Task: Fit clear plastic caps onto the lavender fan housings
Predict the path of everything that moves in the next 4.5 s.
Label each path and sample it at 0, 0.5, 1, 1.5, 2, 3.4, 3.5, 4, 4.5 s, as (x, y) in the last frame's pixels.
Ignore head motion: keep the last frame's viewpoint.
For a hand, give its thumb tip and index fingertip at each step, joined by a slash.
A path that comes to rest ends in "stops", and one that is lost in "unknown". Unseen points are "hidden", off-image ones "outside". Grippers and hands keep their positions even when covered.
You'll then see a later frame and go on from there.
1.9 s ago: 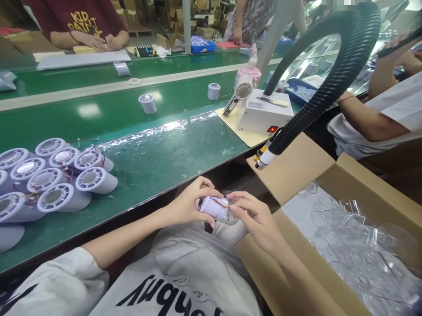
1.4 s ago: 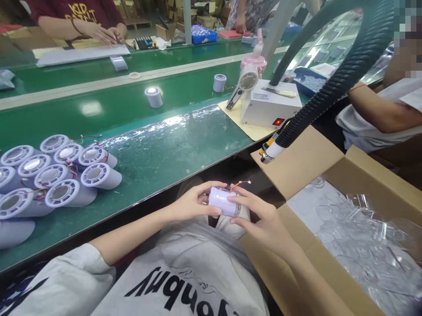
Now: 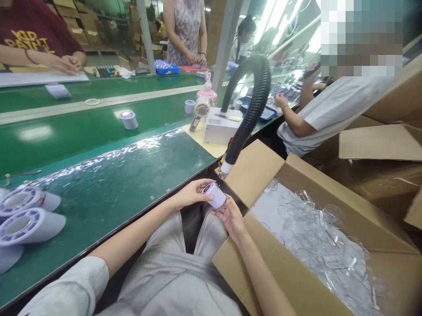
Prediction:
lavender fan housing: (215, 195) (212, 197) (205, 207) (202, 221) (201, 226) (199, 230) (199, 230) (197, 235) (194, 238)
clear plastic cap: (222, 204) (225, 205) (222, 213) (213, 222) (213, 227) (211, 232) (210, 231) (208, 237) (206, 240)
left hand: (216, 200)/(218, 183) (210, 209)/(208, 189) (200, 218)/(208, 216) (198, 242)/(208, 203) (199, 248)/(201, 218) (197, 256)/(202, 217) (194, 260)/(199, 207) (190, 269)/(205, 227) (194, 258)/(201, 221)
right hand: (226, 198)/(222, 196) (228, 196)/(224, 195) (227, 201)/(219, 205) (216, 210)/(210, 213) (217, 216)/(213, 217) (215, 220)/(212, 219) (214, 221)/(211, 219) (211, 218)/(208, 233) (218, 225)/(200, 234)

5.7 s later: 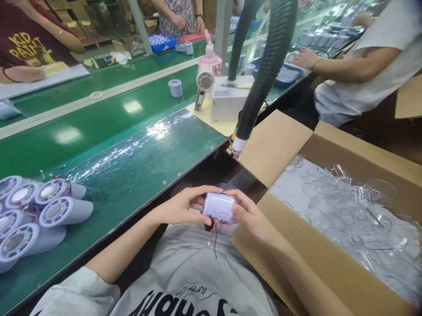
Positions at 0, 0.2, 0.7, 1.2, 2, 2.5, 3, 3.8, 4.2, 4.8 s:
lavender fan housing: (219, 206) (214, 211) (214, 223) (215, 225) (109, 119) (123, 115) stops
clear plastic cap: (227, 209) (221, 213) (220, 224) (220, 226) (111, 121) (124, 117) stops
lavender fan housing: (65, 211) (65, 211) (65, 211) (65, 211) (65, 211) (47, 214) (152, 228) (183, 229) (184, 232) (191, 215)
left hand: (212, 227)/(223, 193) (209, 223)/(215, 195) (204, 242)/(215, 199) (208, 252)/(218, 201) (120, 123)/(107, 112) (89, 203)/(58, 220) (163, 206)/(174, 213) (194, 214)/(202, 220) (198, 220)/(202, 220) (203, 226)/(202, 200)
right hand: (231, 203)/(221, 196) (218, 232)/(214, 197) (220, 243)/(215, 211) (224, 237)/(225, 213) unknown

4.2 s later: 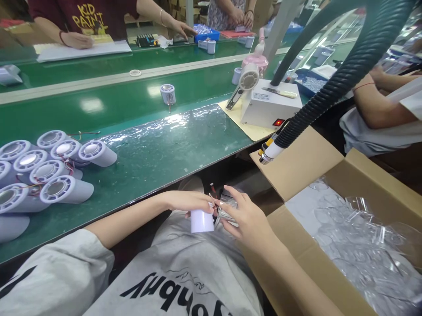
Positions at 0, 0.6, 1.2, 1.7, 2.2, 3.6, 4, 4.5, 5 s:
lavender fan housing: (202, 219) (211, 205) (215, 202) (218, 213) (221, 213) (232, 209) (229, 214) (228, 215) (228, 218)
clear plastic cap: (228, 212) (229, 213) (225, 204) (232, 216) (236, 217) (245, 214) (243, 219) (240, 219) (235, 221)
left hand: (215, 212)/(217, 214) (220, 219)/(221, 194) (214, 217)/(220, 190) (214, 235)/(227, 196) (215, 233)/(229, 193) (223, 229)/(242, 195) (218, 235)/(240, 198) (222, 234)/(235, 201) (220, 236)/(236, 196)
right hand: (226, 216)/(217, 203) (220, 216)/(225, 222) (227, 217)/(224, 204) (230, 228)/(229, 206) (233, 225)/(233, 204) (245, 218)/(243, 202) (247, 206)/(237, 212) (244, 202)/(222, 219) (239, 235)/(236, 203)

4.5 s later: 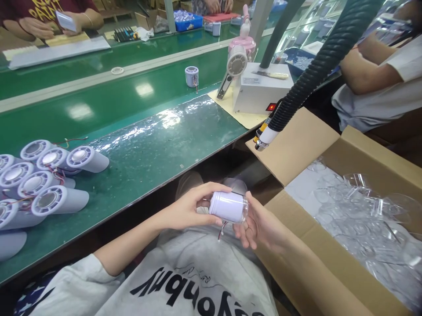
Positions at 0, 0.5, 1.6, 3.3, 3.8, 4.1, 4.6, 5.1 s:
lavender fan housing: (227, 206) (227, 209) (231, 217) (142, 96) stops
clear plastic cap: (240, 209) (235, 211) (241, 221) (143, 98) stops
lavender fan housing: (88, 159) (88, 159) (88, 159) (88, 159) (120, 161) (169, 184) (213, 202) (223, 205)
left hand: (223, 226)/(232, 192) (221, 228)/(234, 187) (227, 231)/(236, 197) (108, 105)/(97, 113) (123, 159)/(113, 156) (164, 166)/(175, 174) (221, 197)/(224, 198) (223, 222)/(232, 191)
right hand: (242, 192)/(222, 212) (240, 224)/(234, 194) (239, 235)/(236, 208) unknown

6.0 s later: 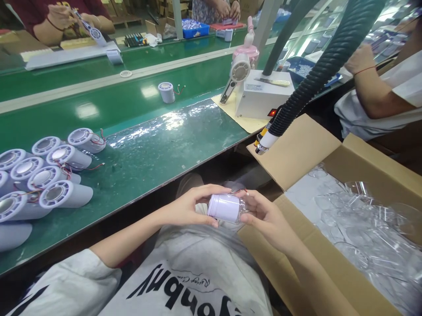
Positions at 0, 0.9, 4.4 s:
lavender fan housing: (224, 207) (224, 210) (162, 87)
clear plastic cap: (239, 210) (238, 214) (163, 89)
lavender fan housing: (65, 195) (65, 195) (175, 209)
left hand: (220, 230)/(232, 192) (217, 233)/(233, 195) (168, 193)/(179, 194)
right hand: (237, 213)/(235, 199) (237, 190)/(228, 219) (230, 220)/(223, 201)

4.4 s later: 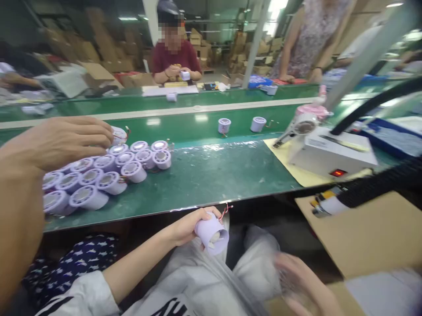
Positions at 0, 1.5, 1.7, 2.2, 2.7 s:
lavender fan housing: (212, 234) (260, 254) (260, 255) (261, 259) (259, 255)
clear plastic cap: (291, 283) (277, 266) (278, 267) (278, 271) (276, 266)
left hand: (212, 216)/(219, 220) (252, 281)/(266, 234) (251, 283)/(269, 240) (248, 284)/(269, 242) (253, 276)/(264, 241)
right hand: (269, 280)/(264, 250) (271, 273)/(268, 248) (274, 268)/(269, 249) (281, 252)/(266, 257) (278, 251)/(263, 260)

